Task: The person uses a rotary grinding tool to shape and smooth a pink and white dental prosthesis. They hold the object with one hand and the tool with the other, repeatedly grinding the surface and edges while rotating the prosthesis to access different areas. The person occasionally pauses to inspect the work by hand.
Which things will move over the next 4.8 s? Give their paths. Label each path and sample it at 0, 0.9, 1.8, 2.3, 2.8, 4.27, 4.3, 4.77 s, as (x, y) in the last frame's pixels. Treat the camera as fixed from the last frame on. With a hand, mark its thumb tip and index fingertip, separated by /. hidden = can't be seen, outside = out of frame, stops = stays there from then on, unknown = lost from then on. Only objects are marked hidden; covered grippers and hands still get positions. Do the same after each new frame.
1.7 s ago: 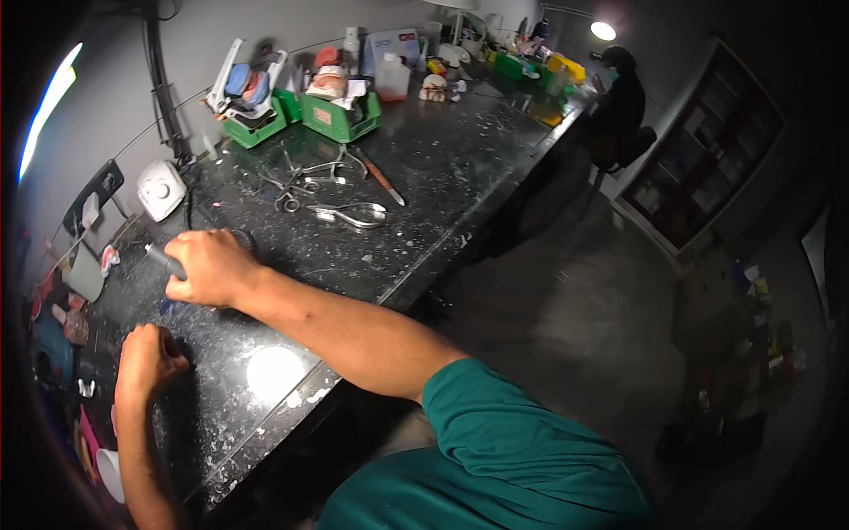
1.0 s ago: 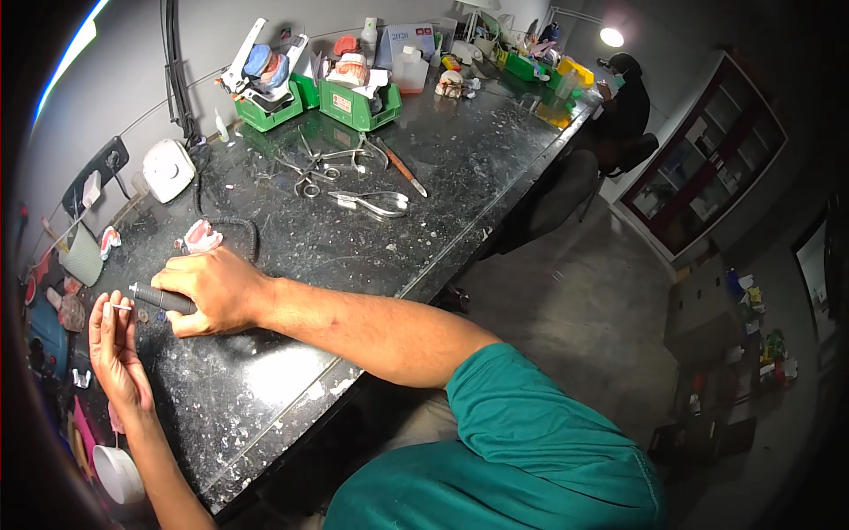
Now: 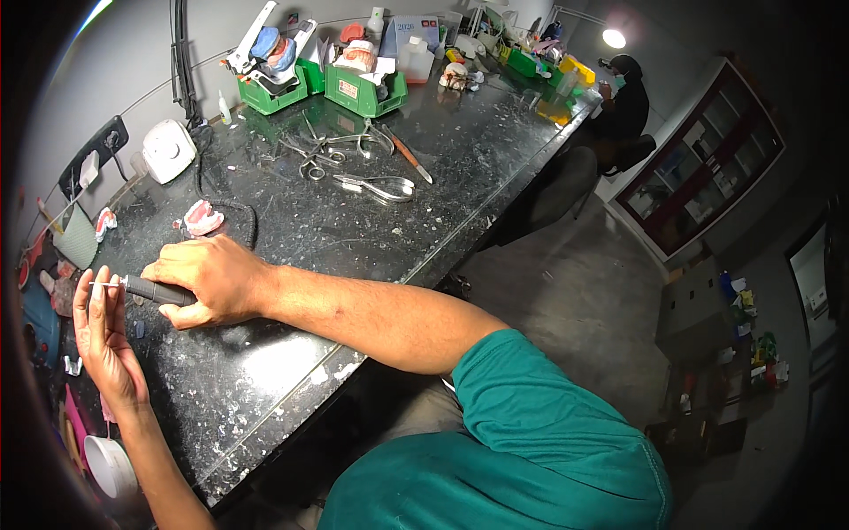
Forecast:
small metal grinding bur: (106, 284) (109, 284) (110, 285) (111, 284) hidden (113, 281) (117, 281) (125, 281)
left hand: (94, 300)/(92, 275) (101, 295)/(97, 276) (98, 296)/(95, 276) (97, 296)/(94, 275) (105, 292)/(98, 272) (100, 289)/(93, 272) (101, 288)/(94, 272) (111, 287)/(104, 271)

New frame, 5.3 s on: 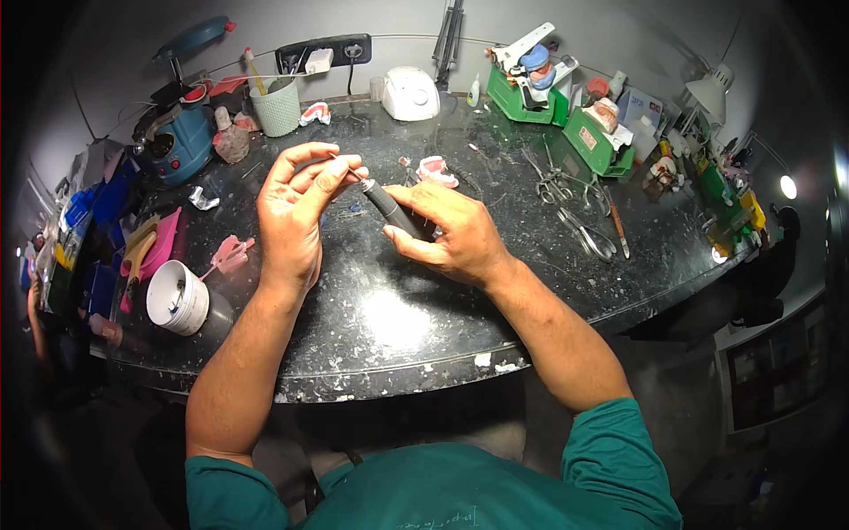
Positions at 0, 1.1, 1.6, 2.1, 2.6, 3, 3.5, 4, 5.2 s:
gray rotary grinding handpiece: (399, 219) (457, 291) (554, 369) (565, 163) (439, 114) (446, 107) (461, 141) (429, 225) (424, 227)
pink and white dental prosthesis: (435, 172) (435, 172) (427, 170) (380, 116) (341, 162) (339, 158) (341, 164) (348, 170) (348, 175)
small metal grinding bur: (356, 175) hidden hidden (481, 110) hidden hidden hidden hidden hidden
left hand: (334, 168)/(333, 148) (436, 309)/(429, 291) (423, 192)/(432, 156) (381, 119)/(384, 120) (301, 163)/(323, 152) (312, 164)/(329, 152) (316, 171)/(329, 154) (326, 179)/(338, 164) (330, 185)/(338, 169)
right hand: (395, 234)/(391, 191) (515, 255)/(470, 299) (558, 392)/(528, 376) (523, 129)/(510, 113) (419, 100)/(431, 94) (422, 97)/(435, 90) (415, 130)/(417, 110) (381, 207)/(392, 187) (381, 209)/(391, 187)

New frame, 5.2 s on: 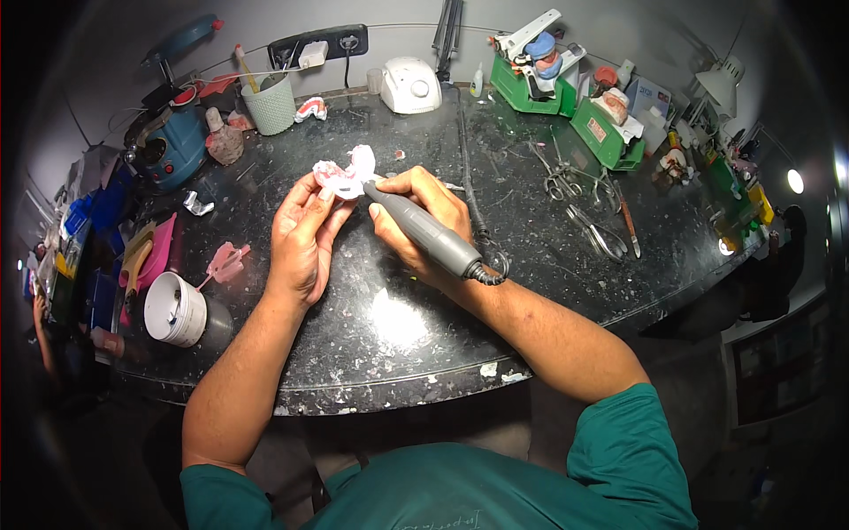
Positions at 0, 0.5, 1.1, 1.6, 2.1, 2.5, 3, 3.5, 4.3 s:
gray rotary grinding handpiece: (426, 232) (427, 233) (427, 236) (427, 238) (428, 238) (428, 239) (457, 229) (467, 216) (440, 236)
pink and white dental prosthesis: (345, 175) (345, 175) (346, 174) (345, 175) (345, 174) (346, 174) (334, 162) (337, 174) (340, 174)
left hand: (325, 188)/(334, 170) (325, 189)/(333, 171) (323, 190)/(333, 171) (323, 189)/(333, 171) (324, 188)/(333, 170) (324, 189)/(333, 170) (328, 189)/(334, 166) (313, 174)/(328, 158) (305, 173)/(322, 149)
right hand: (379, 214)/(389, 190) (379, 216)/(391, 193) (379, 219)/(391, 196) (380, 222)/(391, 198) (381, 223)/(391, 201) (379, 224)/(391, 201) (398, 206)/(408, 183) (406, 192)/(413, 169) (381, 220)/(391, 194)

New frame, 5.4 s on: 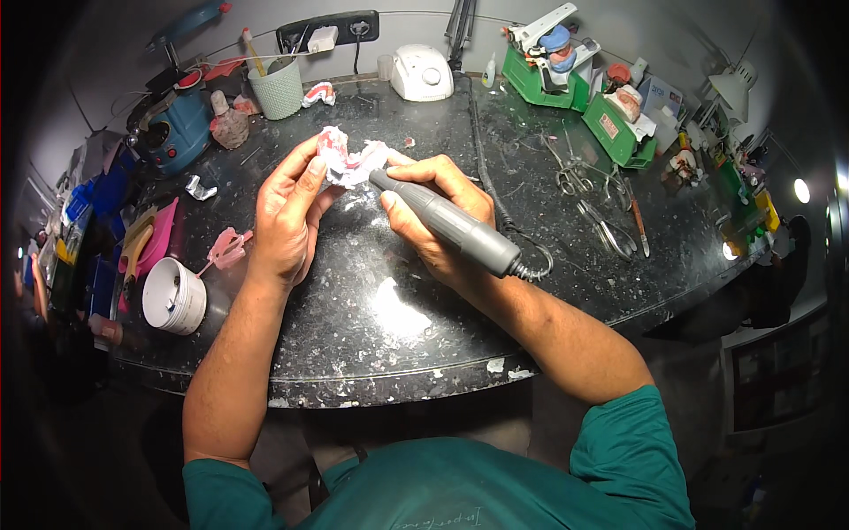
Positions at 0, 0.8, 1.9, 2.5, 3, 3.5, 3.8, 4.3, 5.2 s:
gray rotary grinding handpiece: (448, 224) (452, 224) (448, 227) (447, 226) (451, 225) (497, 187) (487, 207) (458, 230) (462, 227)
pink and white dental prosthesis: (350, 159) (351, 160) (347, 159) (348, 160) (348, 161) (382, 215) (348, 159) (348, 152) (352, 152)
small metal grinding bur: hidden hidden hidden hidden hidden (417, 125) (391, 134) hidden hidden
left hand: (317, 161)/(332, 135) (318, 163)/(332, 137) (312, 162)/(327, 135) (316, 164)/(329, 138) (316, 166)/(326, 138) (367, 219)/(377, 198) (323, 162)/(339, 144) (314, 163)/(331, 134) (318, 167)/(330, 136)
right hand: (387, 206)/(398, 178) (390, 208)/(400, 182) (387, 206)/(399, 179) (388, 207)/(401, 178) (389, 208)/(405, 182) (438, 152)/(449, 135) (421, 176)/(433, 149) (398, 202)/(413, 173) (399, 200)/(416, 174)

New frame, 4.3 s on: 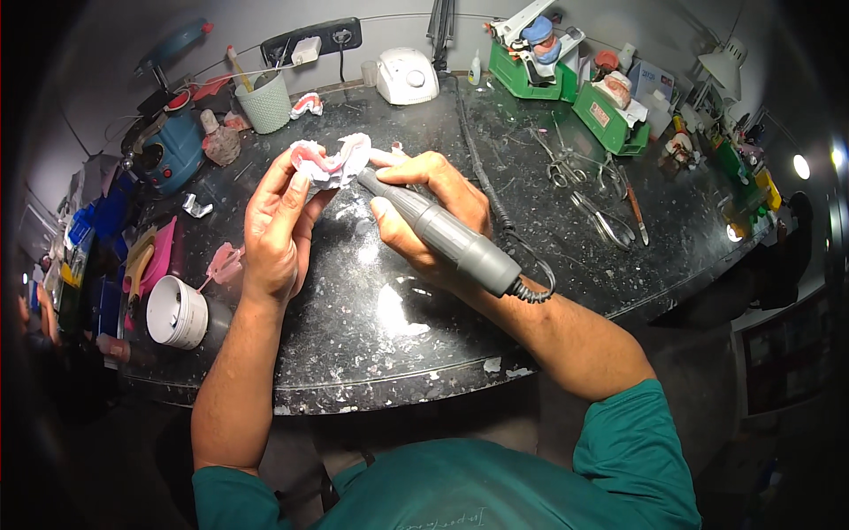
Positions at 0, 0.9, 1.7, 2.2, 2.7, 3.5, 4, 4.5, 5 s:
gray rotary grinding handpiece: (442, 232) (446, 228) (480, 195) (449, 239) (445, 237) (446, 233) stops
pink and white dental prosthesis: (330, 162) (334, 162) (359, 174) (326, 159) stops
left hand: (298, 176)/(313, 146) (301, 180)/(312, 148) (335, 190)/(346, 171) (291, 176)/(307, 142) (293, 179)/(306, 144) (297, 181)/(312, 148) (296, 180)/(312, 149) unknown
right hand: (381, 208)/(392, 178) (382, 206)/(396, 179) (417, 164)/(427, 144) (382, 213)/(397, 179) stops

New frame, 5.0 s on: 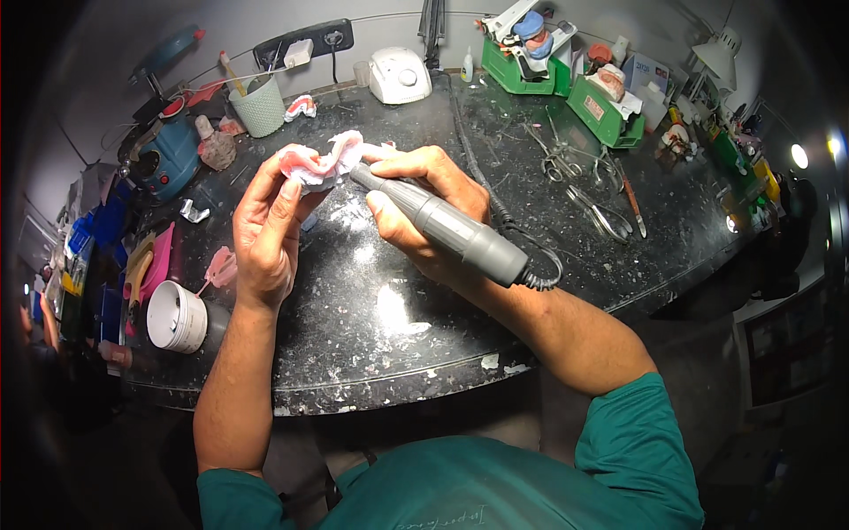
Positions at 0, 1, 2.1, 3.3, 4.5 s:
gray rotary grinding handpiece: (443, 225) (449, 232) (448, 232) (445, 228) (432, 241)

